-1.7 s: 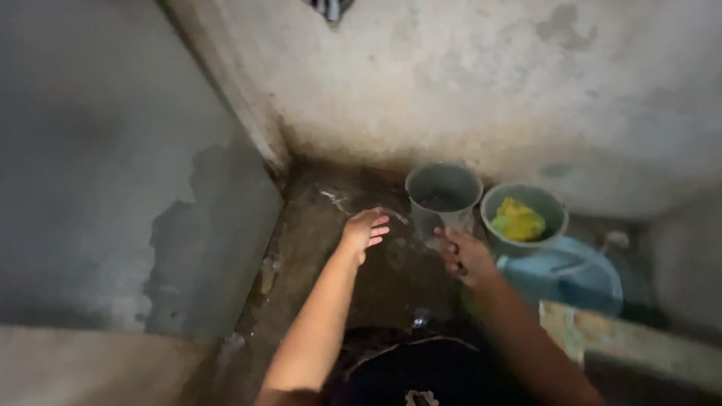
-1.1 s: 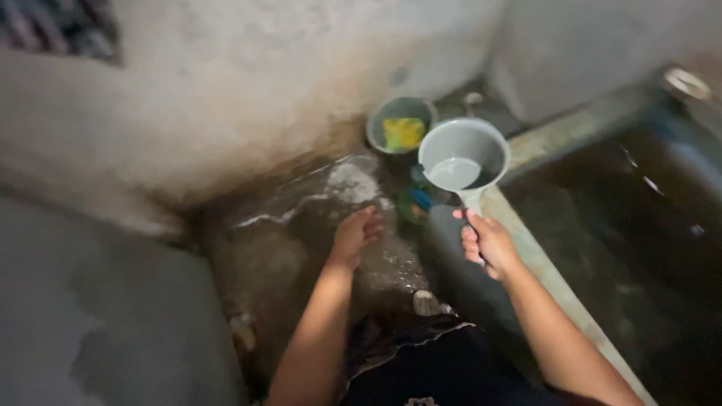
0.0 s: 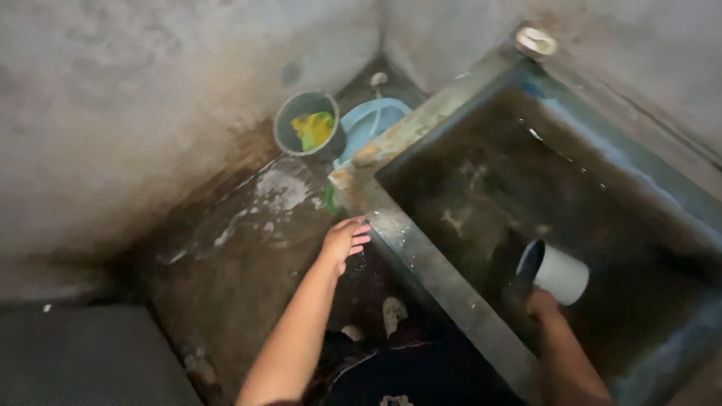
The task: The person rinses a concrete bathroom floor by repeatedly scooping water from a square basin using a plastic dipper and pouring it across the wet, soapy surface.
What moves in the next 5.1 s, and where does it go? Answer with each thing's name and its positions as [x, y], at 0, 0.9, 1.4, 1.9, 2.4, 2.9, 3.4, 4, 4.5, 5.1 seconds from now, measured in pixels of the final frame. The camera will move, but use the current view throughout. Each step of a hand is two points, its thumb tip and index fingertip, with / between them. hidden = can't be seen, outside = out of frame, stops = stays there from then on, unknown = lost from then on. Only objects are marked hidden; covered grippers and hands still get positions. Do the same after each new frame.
gray plastic water dipper: [553, 272] [408, 176] [129, 186] [42, 194] [1, 241] outside [17, 210] outside outside outside
left hand: [356, 222]/[362, 219] [223, 240]/[238, 231] [168, 188]/[179, 194] [94, 213]/[108, 209] [72, 252]/[50, 249] outside [29, 239]/outside [9, 209]/outside [1, 213]/outside outside
right hand: [521, 297]/[522, 296] [444, 234]/[437, 235] [197, 224]/[200, 223] [112, 225]/[116, 225] [59, 260]/[76, 276] [73, 214]/[68, 225] [82, 188]/[77, 195] [80, 161]/[71, 169] [93, 168]/[80, 177] [77, 165]/[64, 172]

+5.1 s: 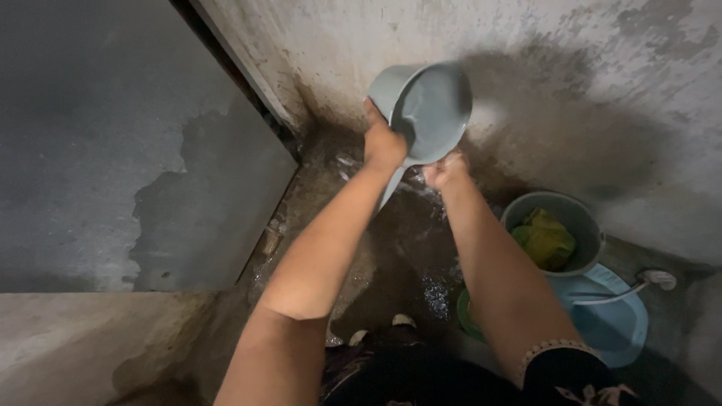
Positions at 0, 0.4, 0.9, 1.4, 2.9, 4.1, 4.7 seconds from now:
gray plastic water dipper: [424, 111] [423, 113] [417, 106] [416, 93] [503, 313] outside outside
left hand: [396, 130]/[359, 99] [392, 134]/[358, 101] [389, 127]/[352, 93] [394, 119]/[357, 77] [457, 296]/[460, 300] outside outside
right hand: [449, 142]/[440, 138] [440, 145]/[433, 141] [434, 141]/[426, 133] [414, 152]/[415, 139] [467, 344]/[464, 342] outside outside

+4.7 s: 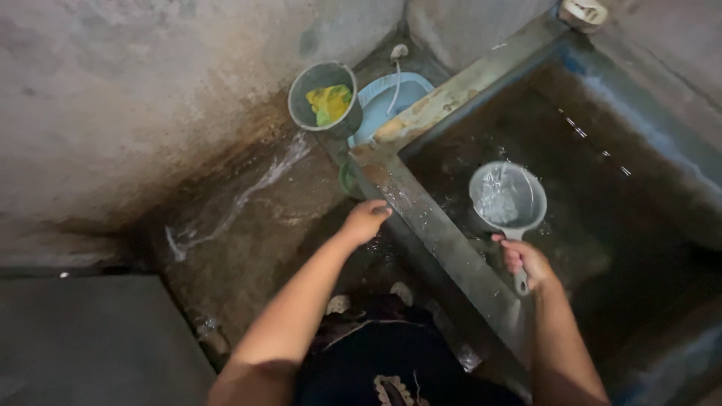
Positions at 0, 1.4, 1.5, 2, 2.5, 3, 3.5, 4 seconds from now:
gray plastic water dipper: [508, 201] outside outside outside outside [541, 370] [500, 397] [442, 305]
left hand: [388, 211]/[383, 203] [483, 298]/[484, 293] [490, 307]/[490, 301] [499, 332]/[501, 327] [466, 304]/[469, 297] [416, 282]/[420, 275] [355, 255]/[361, 248] [299, 236]/[308, 232]
right hand: [504, 242]/[493, 238] outside outside outside outside [514, 384]/[508, 387] outside [421, 327]/[415, 330]

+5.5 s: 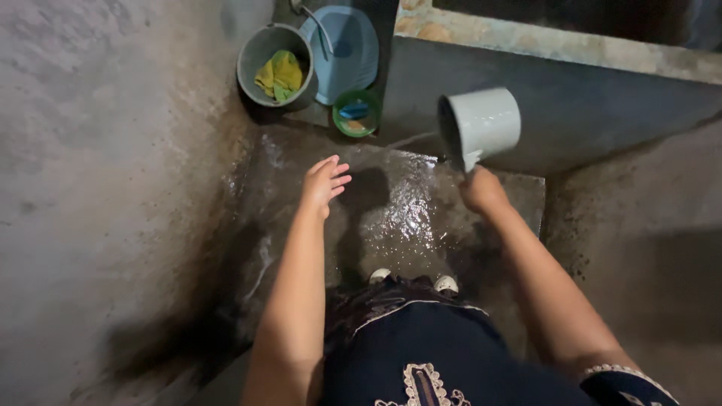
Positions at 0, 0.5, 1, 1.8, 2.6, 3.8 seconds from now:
gray plastic water dipper: [479, 125] [565, 128] outside [561, 22] outside [321, 125]
left hand: [333, 159]/[338, 157] [369, 131]/[374, 127] [410, 85]/[411, 85] [388, 90]/[385, 93] [387, 68]/[388, 74] [243, 164]/[251, 167]
right hand: [467, 182]/[471, 169] [554, 153]/[548, 160] [524, 22]/[522, 32] [537, 45]/[545, 46] outside [339, 144]/[338, 153]

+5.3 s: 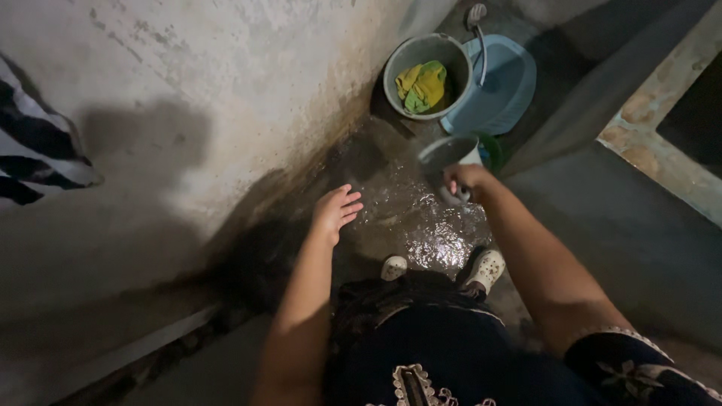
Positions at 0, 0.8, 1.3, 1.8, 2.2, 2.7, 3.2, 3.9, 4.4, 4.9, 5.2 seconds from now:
gray plastic water dipper: [450, 160] [488, 223] [481, 181] [526, 238] [613, 362] [635, 298] [640, 307] outside outside outside outside
left hand: [345, 191]/[349, 187] [363, 182]/[368, 179] [377, 184]/[380, 183] [434, 190]/[437, 191] [467, 197]/[467, 199] [472, 203]/[472, 203] [516, 201]/[513, 201] [590, 190]/[585, 192] [634, 119]/[624, 125] [641, 100]/[626, 109] [665, 98]/[651, 105]
right hand: [450, 179]/[452, 183] [494, 246]/[491, 248] [473, 202]/[472, 208] [539, 277]/[524, 271] [583, 361]/[574, 363] [579, 309]/[577, 314] [623, 335]/[612, 341] [715, 350]/[712, 331] outside outside outside

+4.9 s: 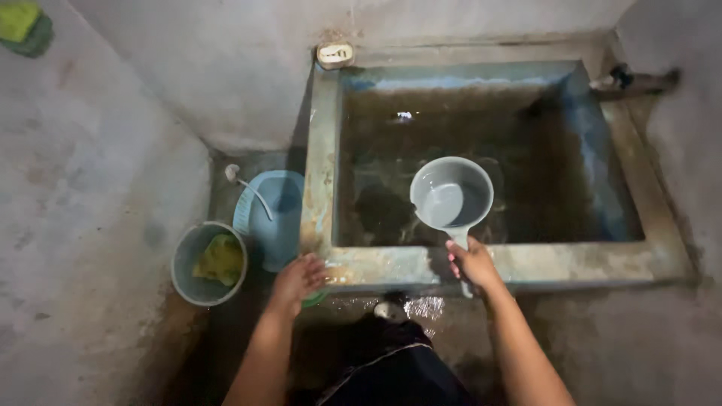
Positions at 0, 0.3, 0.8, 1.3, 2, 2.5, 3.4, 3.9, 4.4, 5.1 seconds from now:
gray plastic water dipper: [451, 196] [500, 189] [456, 227] [391, 207] outside outside outside outside outside outside
left hand: [309, 259]/[314, 259] [318, 251]/[324, 250] [325, 260]/[330, 259] [322, 276]/[328, 274] outside outside outside outside outside outside
right hand: [449, 246]/[451, 249] [505, 217]/[506, 218] [457, 246]/[458, 241] [426, 249]/[425, 246] outside outside outside outside outside outside

